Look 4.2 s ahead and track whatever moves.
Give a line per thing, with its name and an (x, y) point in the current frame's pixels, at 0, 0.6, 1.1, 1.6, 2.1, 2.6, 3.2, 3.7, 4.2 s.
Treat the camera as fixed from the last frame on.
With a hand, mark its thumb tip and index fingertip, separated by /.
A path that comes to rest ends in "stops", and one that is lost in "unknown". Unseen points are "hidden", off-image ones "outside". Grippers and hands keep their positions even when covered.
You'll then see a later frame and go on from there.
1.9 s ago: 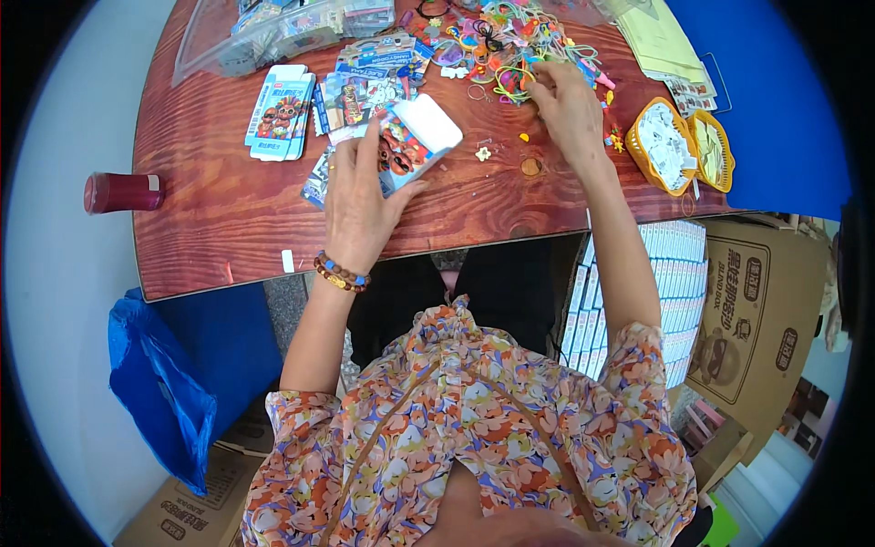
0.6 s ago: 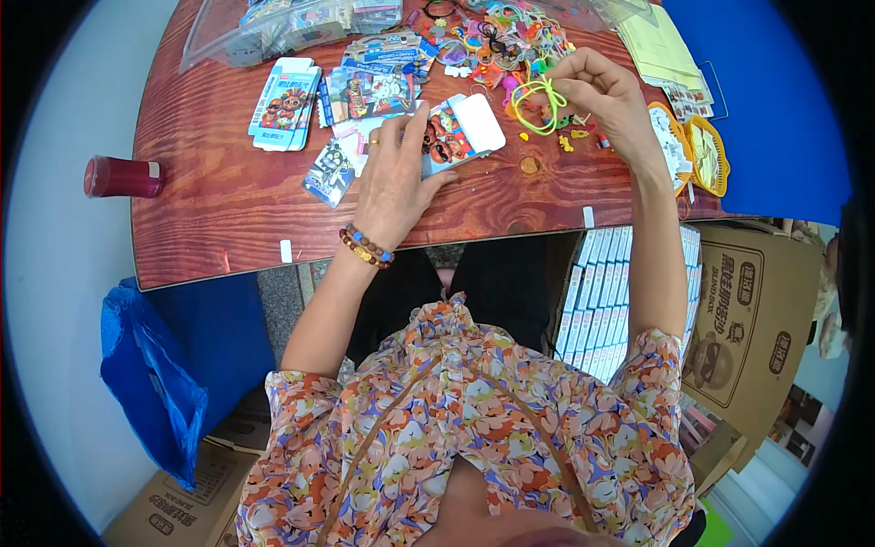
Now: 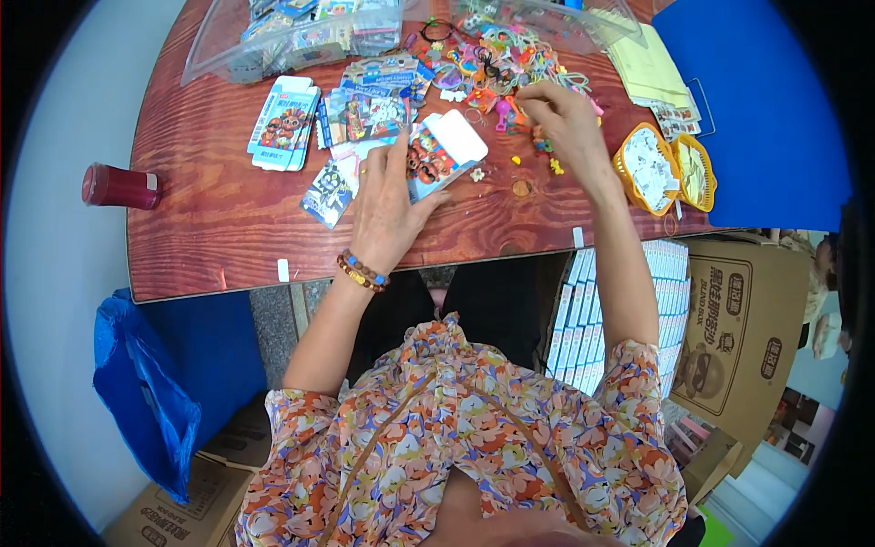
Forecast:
blue cartoon blind box: (435, 155) (447, 155) (465, 161) (474, 181) (503, 194) (517, 195) (541, 179) (506, 177) (525, 175)
folded white paper slip: hidden hidden hidden hidden hidden (651, 151) (563, 161) hidden hidden
left hand: (442, 199)/(407, 130) (447, 202)/(416, 134) (469, 202)/(434, 134) (481, 220)/(461, 155) (501, 233)/(487, 161) (512, 234)/(502, 161) (528, 215)/(522, 150) (513, 217)/(496, 152) (511, 211)/(502, 148)
right hand: (521, 106)/(514, 98) (515, 119)/(510, 112) (506, 156)/(500, 141) (645, 156)/(647, 155) (622, 158)/(630, 156) (654, 150)/(655, 149) (562, 171)/(555, 157) (697, 161)/(700, 155) (703, 148)/(700, 139)

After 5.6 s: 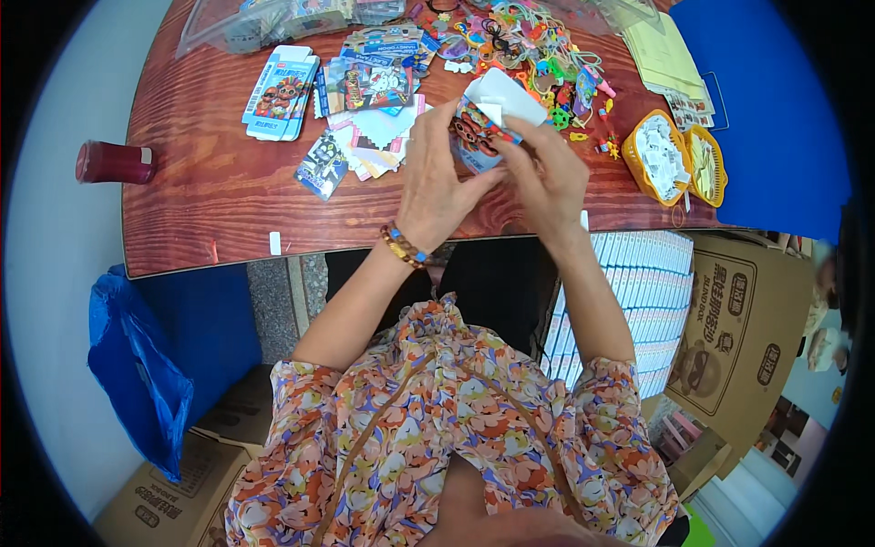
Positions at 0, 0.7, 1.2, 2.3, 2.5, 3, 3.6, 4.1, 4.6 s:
blue cartoon blind box: (483, 134) (480, 176) (475, 189) (473, 205) (468, 205) (471, 210) (483, 211) (496, 223) (631, 418)
left hand: (492, 162)/(451, 101) (459, 179)/(462, 134) (459, 190)/(452, 144) (466, 203)/(457, 150) (464, 203)/(456, 153) (465, 205)/(460, 159) (470, 205)/(477, 160) (476, 222)/(487, 188) (532, 241)/(555, 181)
right hand: (503, 148)/(507, 119) (509, 166)/(506, 142) (505, 161)/(490, 147) (502, 175)/(485, 161) (500, 177)/(484, 163) (504, 184)/(489, 168) (517, 204)/(506, 176) (507, 226)/(503, 200) (635, 412)/(642, 414)

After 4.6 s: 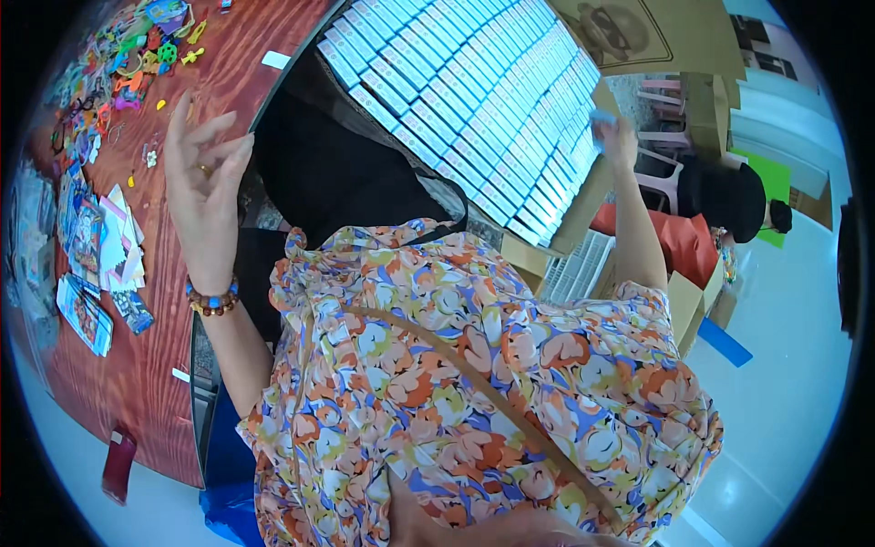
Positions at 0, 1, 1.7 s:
flat blue cartoon blind box: (86, 315) (92, 289) (146, 294)
left hand: (240, 148)/(194, 98) (97, 285)/(72, 319) (146, 306)/(113, 302)
right hand: (599, 118)/(608, 114) (460, 0)/outside (107, 274)/(101, 278)

